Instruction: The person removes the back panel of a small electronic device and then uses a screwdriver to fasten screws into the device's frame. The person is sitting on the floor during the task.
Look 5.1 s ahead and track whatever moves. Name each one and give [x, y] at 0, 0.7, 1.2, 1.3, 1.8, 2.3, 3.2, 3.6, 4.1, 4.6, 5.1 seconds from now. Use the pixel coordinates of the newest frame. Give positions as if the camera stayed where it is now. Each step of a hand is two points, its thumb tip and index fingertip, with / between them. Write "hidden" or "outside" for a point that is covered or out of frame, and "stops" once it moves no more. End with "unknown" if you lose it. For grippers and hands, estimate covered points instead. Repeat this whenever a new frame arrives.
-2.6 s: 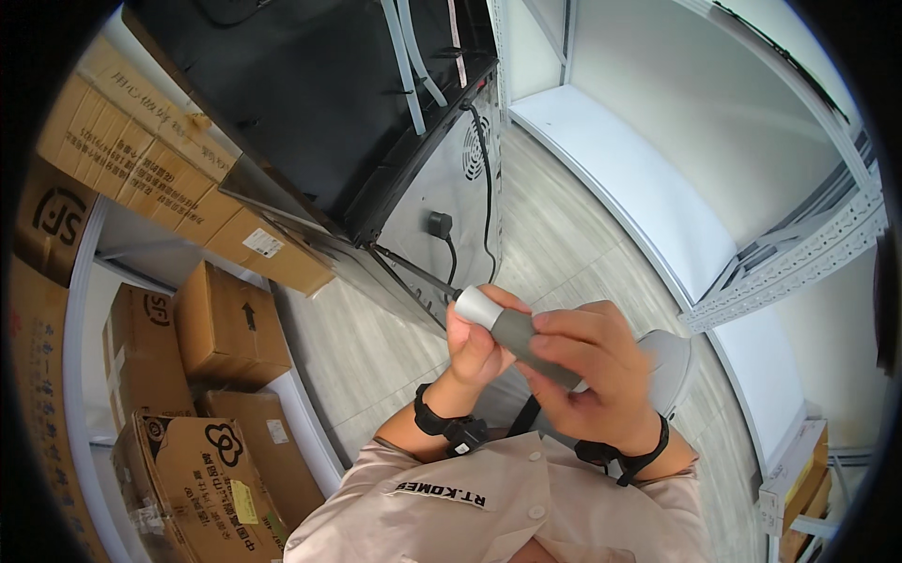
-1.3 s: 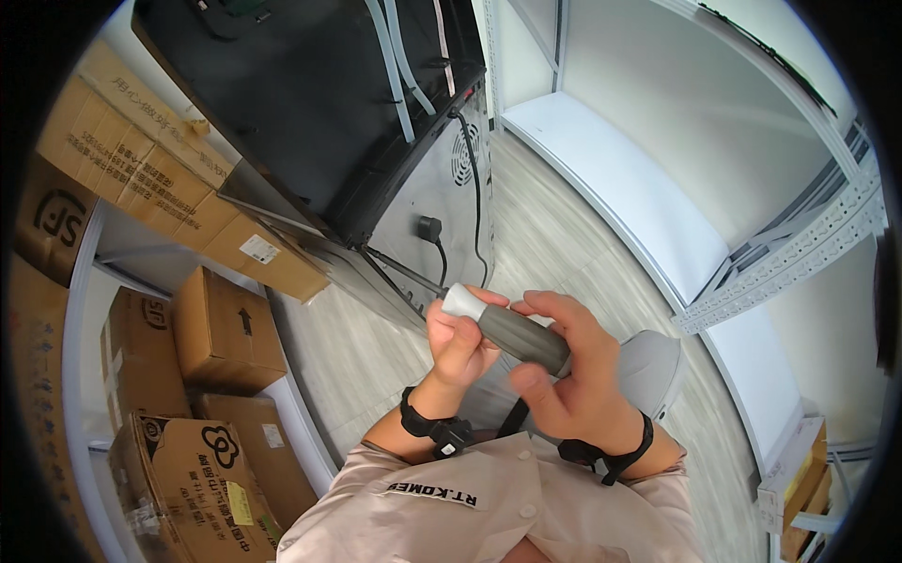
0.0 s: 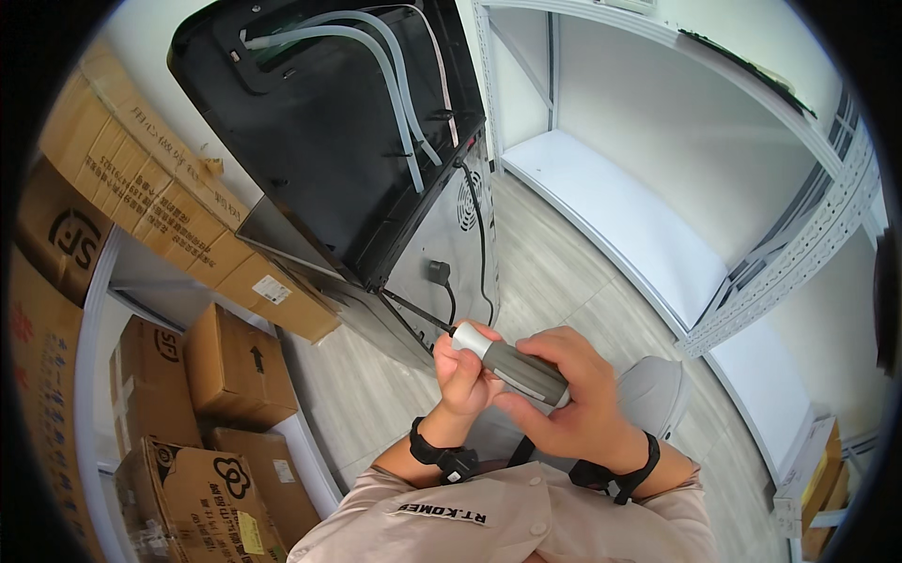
gray and silver screwdriver: [485, 349] [478, 346] [477, 350] [482, 349] [536, 365] [540, 361] [496, 353] stops
left hand: [462, 357]/[491, 334] [377, 301]/[401, 287] [379, 293]/[396, 286] [380, 293]/[397, 289] [434, 322]/[446, 327] [446, 332]/[461, 344] [427, 323]/[459, 326] [433, 324]/[465, 332] [441, 325]/[467, 335] stops
right hand: [511, 389]/[525, 346] [510, 390]/[519, 349] [512, 396]/[517, 357] [515, 394]/[522, 355] [571, 391]/[577, 365] [573, 384]/[579, 363] [525, 375]/[532, 351] [519, 375]/[525, 352] [523, 375]/[528, 353] [521, 376]/[526, 354] [523, 382]/[517, 362]

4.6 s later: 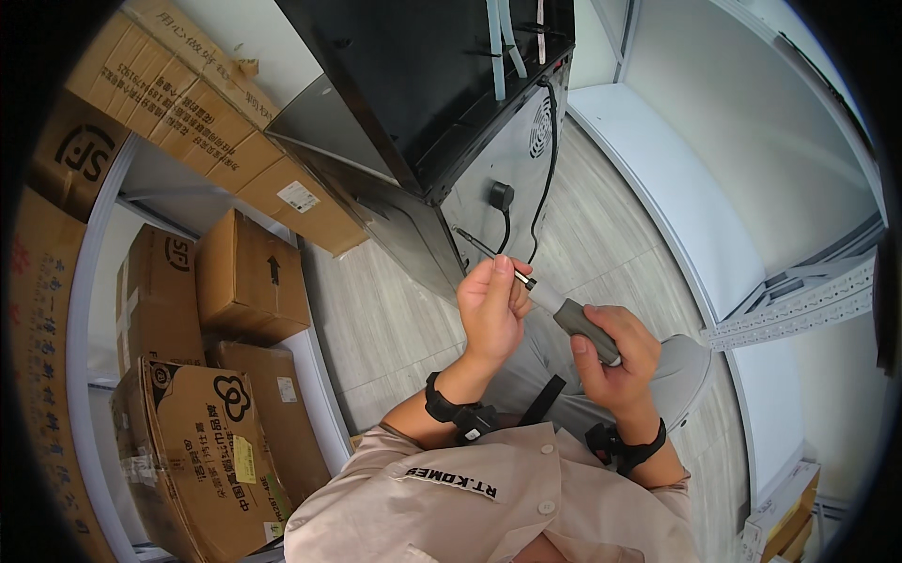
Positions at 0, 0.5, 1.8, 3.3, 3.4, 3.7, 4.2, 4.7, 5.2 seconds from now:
left hand: [497, 257]/[525, 274] [501, 262]/[529, 278] [514, 280]/[554, 282] [525, 300]/[555, 288] [523, 301]/[553, 290] [525, 295]/[555, 291] [537, 303]/[557, 288] [533, 307]/[556, 293] [465, 263]/[503, 243]
right hand: [578, 334]/[590, 310] [580, 340]/[584, 319] [583, 335]/[596, 307] [583, 339]/[598, 314] [582, 340]/[597, 315] [590, 337]/[606, 302] [586, 339]/[606, 301] [576, 340]/[594, 309] [580, 338]/[593, 307]

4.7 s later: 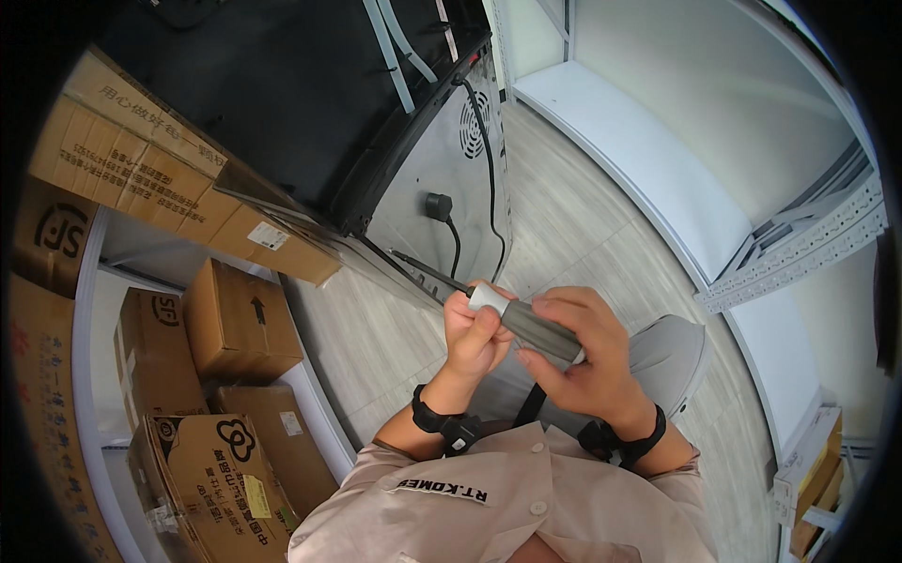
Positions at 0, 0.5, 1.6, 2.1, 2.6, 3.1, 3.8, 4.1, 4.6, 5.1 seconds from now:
gray and silver screwdriver: [496, 304] [496, 303] [525, 316] [554, 319] [509, 312] [504, 312] stops
left hand: [483, 315]/[510, 295] [412, 282]/[447, 254] [409, 264]/[423, 267] [448, 272]/[458, 287] [440, 284]/[459, 272] [428, 284]/[450, 280] [428, 284]/[449, 283] [435, 284]/[462, 286] [457, 291]/[487, 300] [485, 305]/[509, 311]
right hand: [531, 343]/[541, 309] [536, 340]/[542, 306] [566, 352]/[574, 322] [590, 346]/[603, 322] [540, 343]/[553, 318] [535, 341]/[549, 315] [532, 342]/[543, 314] [538, 340]/[531, 337] [542, 350]/[535, 330] [533, 348]/[539, 312]

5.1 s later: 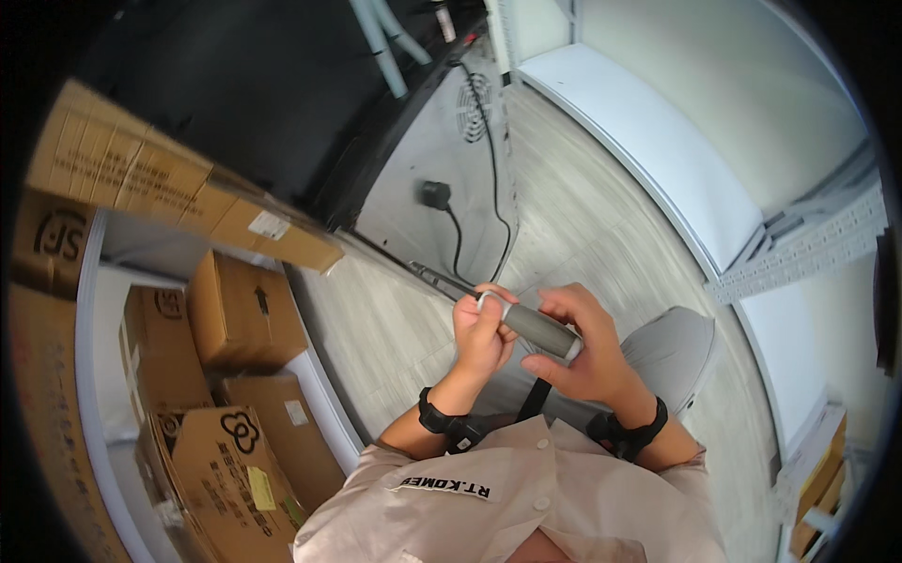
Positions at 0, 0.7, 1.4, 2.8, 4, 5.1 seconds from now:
left hand: [486, 297]/[511, 303] [497, 294]/[523, 295] [503, 296]/[520, 298] [408, 267]/[428, 253] [449, 280]/[461, 264] [432, 280]/[460, 280]
right hand: [535, 343]/[542, 306] [542, 329]/[545, 302] [545, 325]/[550, 294] [551, 323]/[549, 305] [543, 318]/[542, 305] [541, 315]/[539, 303]

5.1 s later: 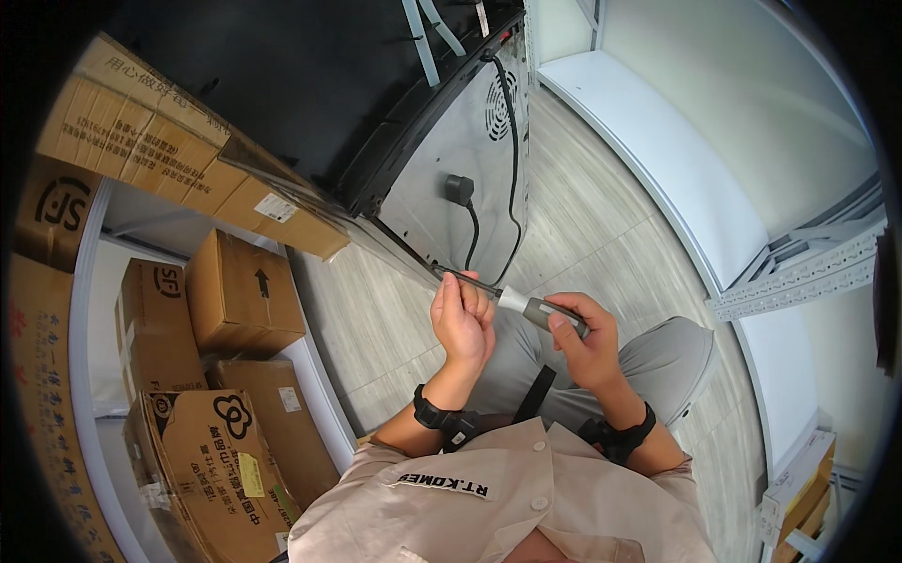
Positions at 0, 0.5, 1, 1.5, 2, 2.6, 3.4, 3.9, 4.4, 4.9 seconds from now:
left hand: [444, 275]/[472, 278] [446, 274]/[473, 279] [443, 272]/[472, 279] [457, 273]/[480, 283] [452, 268]/[482, 274] [453, 269]/[483, 279] [474, 274]/[494, 284] [482, 279]/[499, 282] [483, 282]/[501, 287] [485, 282]/[501, 289]
right hand: [551, 319]/[550, 306] [552, 321]/[550, 308] [546, 328]/[549, 307] [554, 316]/[553, 302] [548, 333]/[553, 309] [552, 328]/[562, 302] [559, 323]/[571, 293] [559, 324]/[574, 291] [556, 330]/[567, 298] [555, 327]/[571, 292]

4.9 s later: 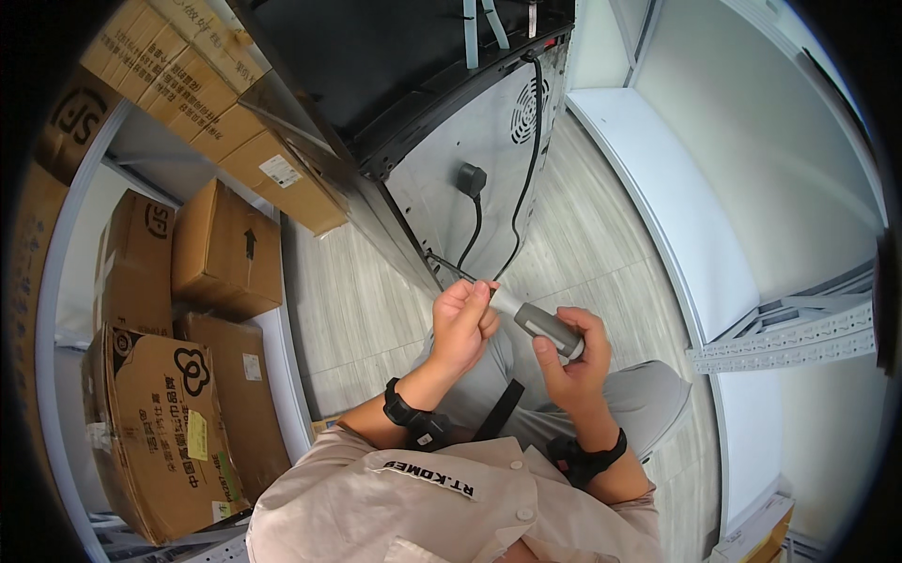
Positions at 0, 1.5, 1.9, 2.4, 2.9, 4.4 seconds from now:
gray and silver screwdriver: [513, 308] [519, 318] [553, 321] [521, 314] [508, 311] [503, 310]
left hand: [477, 282]/[492, 293] [429, 262]/[443, 262] [434, 276]/[448, 280] [453, 284]/[471, 273] [433, 268]/[460, 271] [441, 264]/[459, 273]
right hand: [540, 341]/[564, 309] [550, 342]/[567, 326] [588, 340]/[604, 328] [549, 340]/[568, 328] [535, 338]/[556, 323] [527, 349]/[539, 329]

